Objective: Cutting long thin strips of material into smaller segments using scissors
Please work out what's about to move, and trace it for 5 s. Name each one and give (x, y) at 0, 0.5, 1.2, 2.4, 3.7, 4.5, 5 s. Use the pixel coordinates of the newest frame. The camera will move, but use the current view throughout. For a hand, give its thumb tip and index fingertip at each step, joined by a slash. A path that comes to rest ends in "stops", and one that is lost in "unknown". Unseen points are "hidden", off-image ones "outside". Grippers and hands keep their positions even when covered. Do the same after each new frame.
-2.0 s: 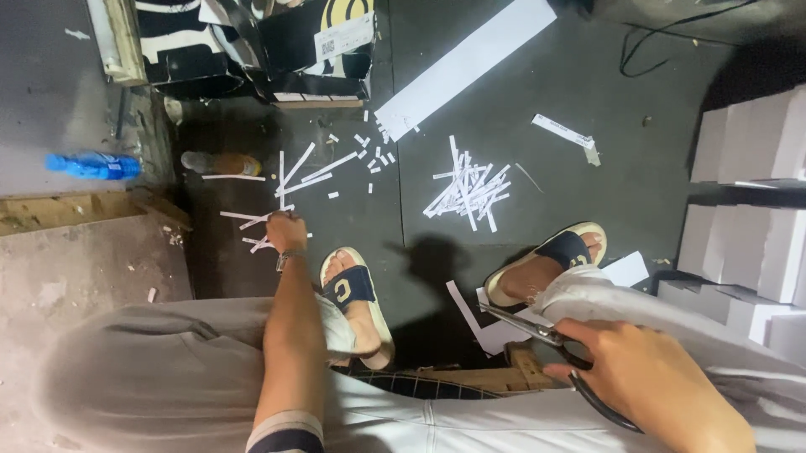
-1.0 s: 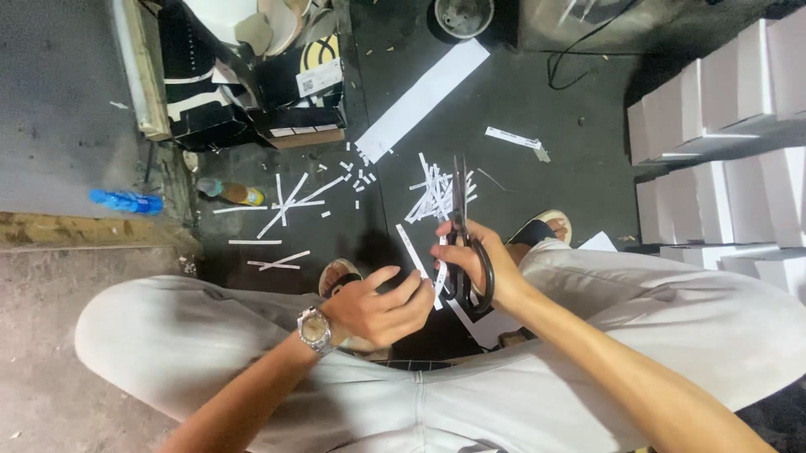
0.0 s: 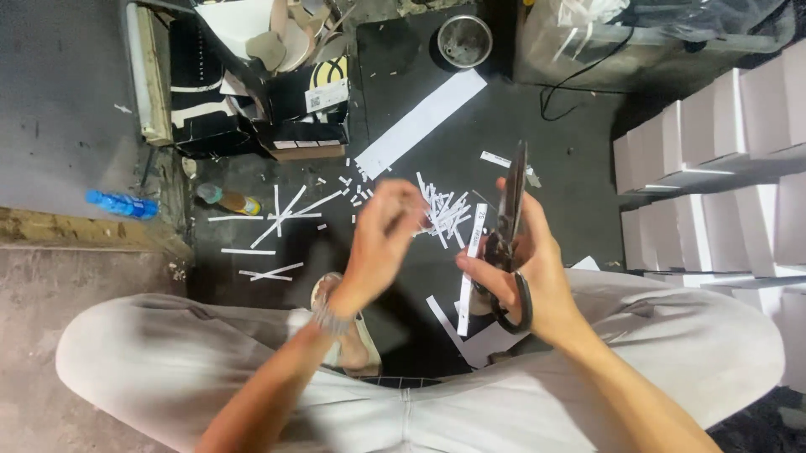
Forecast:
black-handled scissors: (508, 239) (472, 271) (531, 301) (526, 305) (533, 319) (515, 298) (507, 297)
thin white label strip: (471, 267) (450, 304) (425, 308) (429, 316) hidden hidden hidden
thin white label strip: (396, 242) (397, 247) (397, 247) (397, 247) (397, 247) (379, 248) (377, 247)
left hand: (421, 209)/(420, 195) (449, 271)/(455, 257) (435, 287)/(445, 262) (443, 297)/(454, 269) (350, 182)/(352, 180) (383, 264)/(373, 263) (371, 247)/(367, 249)
right hand: (457, 262)/(498, 186) (452, 305)/(474, 238) (512, 347)/(510, 301) (505, 349)/(518, 321) (522, 345)/(531, 306) (501, 323)/(513, 294) (490, 322)/(517, 303)

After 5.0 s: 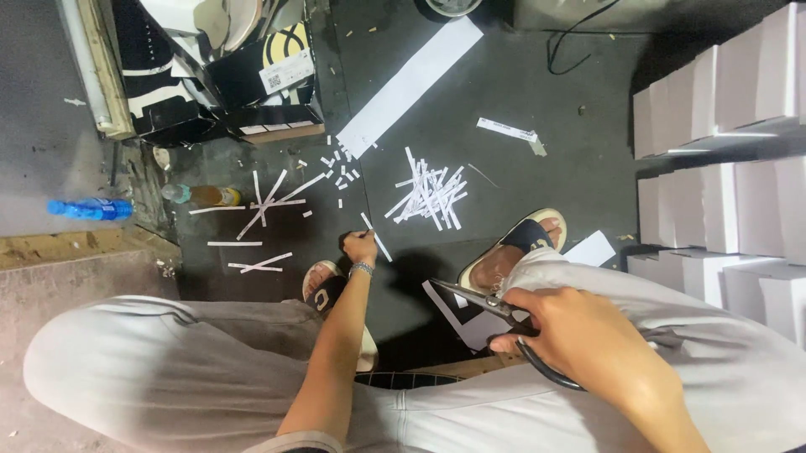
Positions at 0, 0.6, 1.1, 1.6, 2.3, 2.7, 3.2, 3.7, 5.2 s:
black-handled scissors: (511, 317) (552, 307) (547, 346) (537, 344) (535, 342) (533, 342) (546, 339) (526, 348) (511, 289)
thin white label strip: (375, 237) (389, 192) (407, 448) (369, 436) (375, 423) (369, 409) (379, 360) (334, 201) hidden
thin white label strip: (282, 203) (282, 203) (282, 203) (282, 203) (282, 203) (282, 203) (282, 203) (282, 203) (337, 182)
left hand: (371, 229)/(368, 231) (391, 169)/(383, 158) (416, 350)/(442, 314) (413, 354)/(432, 308) (418, 355)/(438, 312) (417, 353)/(435, 310) (406, 320)/(419, 322) (331, 198)/(303, 162) (338, 161)/(339, 165)
right hand: (491, 347)/(523, 323) (527, 329)/(542, 299) (524, 397)/(535, 359) (511, 397)/(524, 358) (510, 394)/(526, 356) (512, 394)/(526, 360) (524, 385)/(535, 348) (505, 385)/(518, 342) (489, 311)/(507, 278)

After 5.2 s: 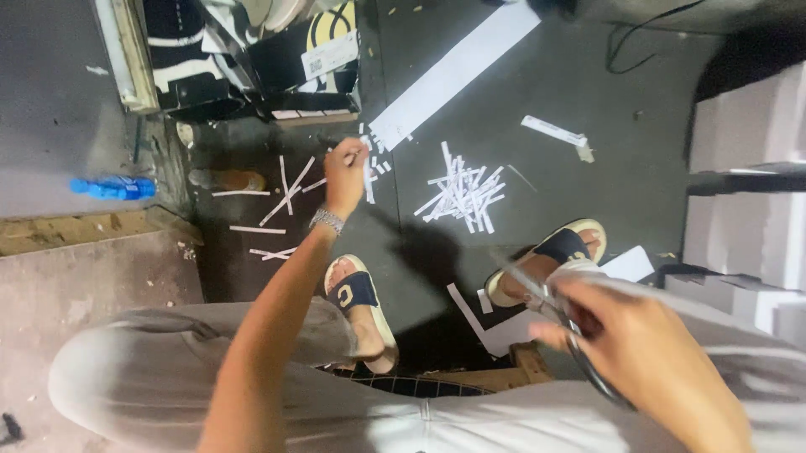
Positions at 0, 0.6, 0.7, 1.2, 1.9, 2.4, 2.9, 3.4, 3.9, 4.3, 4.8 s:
black-handled scissors: (559, 315) (554, 329) (550, 334) (554, 341) (600, 310) (623, 391) (614, 390) (611, 390) (613, 393) (637, 389) (590, 372)
thin white label strip: (368, 174) outside outside outside (546, 392) (544, 382) (552, 372) (547, 369) (550, 364) (520, 303) (377, 135)
left hand: (367, 148)/(368, 153) (513, 325)/(526, 300) (527, 341)/(541, 312) (515, 333)/(530, 318) (526, 384)/(538, 373) (515, 404)/(540, 369) (516, 401)/(540, 364) (512, 405)/(540, 366) (511, 404)/(544, 371) (486, 328)/(502, 298) (377, 157)/(386, 152)
right hand: (534, 337)/(553, 300) (508, 358)/(540, 274) (508, 363)/(534, 284) (500, 368)/(522, 299) (540, 346)/(560, 288) (593, 450)/(598, 398) (587, 452)/(599, 397) outside/(592, 390) outside/(604, 396) (610, 443)/(614, 385) (581, 407)/(592, 365)

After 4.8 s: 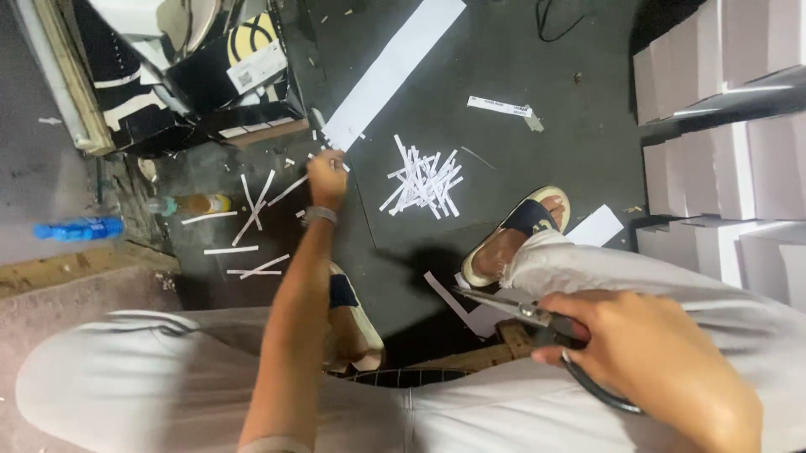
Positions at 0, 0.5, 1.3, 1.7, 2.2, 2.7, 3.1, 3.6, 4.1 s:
black-handled scissors: (545, 322) (563, 331) (517, 295) (506, 252) (520, 325) (523, 328) (520, 336) (517, 344) (511, 347)
thin white label strip: (288, 190) (288, 190) (306, 180) (308, 166) (274, 333) (203, 346) (266, 339) (282, 325) (290, 312)
left hand: (336, 160)/(345, 153) (336, 191)/(325, 176) (304, 203)/(302, 194) (320, 162)/(319, 150) (379, 300)/(372, 219) (371, 327)/(378, 281) (381, 347)/(408, 311) stops
right hand: (538, 357)/(548, 316) (556, 364)/(567, 318) (513, 325)/(525, 300) (480, 268)/(495, 227) (493, 381)/(488, 323) (494, 377)/(493, 328) (498, 392)/(507, 346) (492, 400)/(502, 355) (489, 397)/(500, 357)

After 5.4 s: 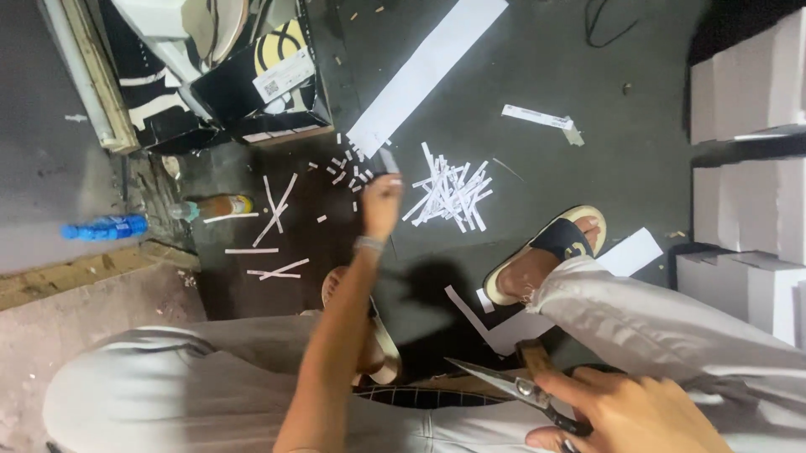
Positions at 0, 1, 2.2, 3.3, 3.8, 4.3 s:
black-handled scissors: (542, 400) (528, 368) (575, 407) (561, 419) stops
thin white label strip: (273, 205) (275, 198) outside outside outside outside
left hand: (398, 183)/(401, 178) (284, 211)/(283, 212) (406, 374)/(403, 322) (425, 435)/(438, 376) (430, 438)/(448, 379) (430, 437)/(443, 374)
right hand: (529, 434)/(529, 363) (514, 388)/(531, 363) outside/(536, 398) outside/(543, 411) outside/(545, 422) outside/(544, 430)

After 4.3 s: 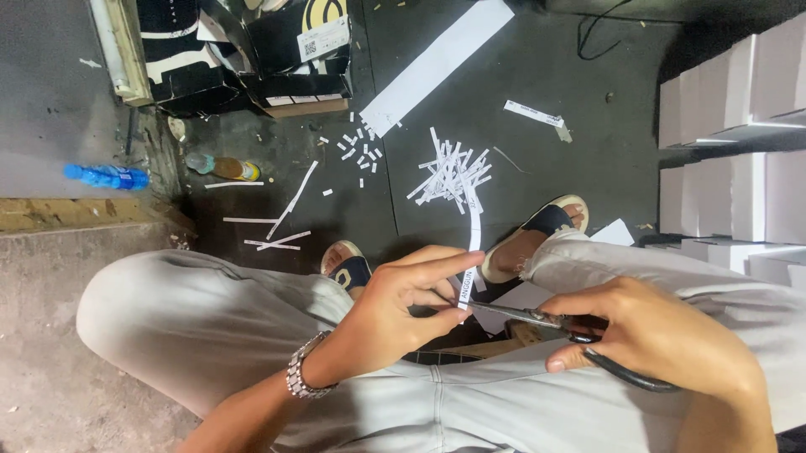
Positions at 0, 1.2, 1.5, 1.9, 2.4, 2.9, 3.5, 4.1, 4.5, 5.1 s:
black-handled scissors: (568, 327) (530, 339) (534, 335) (521, 325) (507, 309) (523, 298) (520, 292) (496, 240) (506, 251) (560, 259)
thin white label strip: (475, 245) (360, 159) (436, 175) hidden hidden hidden hidden hidden hidden hidden
thin white label strip: (278, 221) (278, 221) (278, 221) (282, 217) (286, 212) (290, 207) (286, 215) (300, 164) (522, 291) (526, 250)
left hand: (469, 315)/(484, 257) (361, 153)/(365, 164) (425, 184)/(431, 182) (282, 224)/(264, 207) (288, 224)/(282, 212) (297, 224)/(293, 228) (287, 221)/(283, 224) (308, 158)/(292, 149) (470, 228)/(472, 216) (496, 270)/(499, 233)
right hand: (546, 376)/(554, 336) (518, 382)/(543, 346) (527, 367)/(525, 329) (516, 347)/(532, 327) (497, 340)/(506, 304) (508, 330)/(534, 305) (502, 318)/(530, 298) (475, 265)/(488, 234) (471, 280)/(505, 193) (512, 273)/(529, 218)

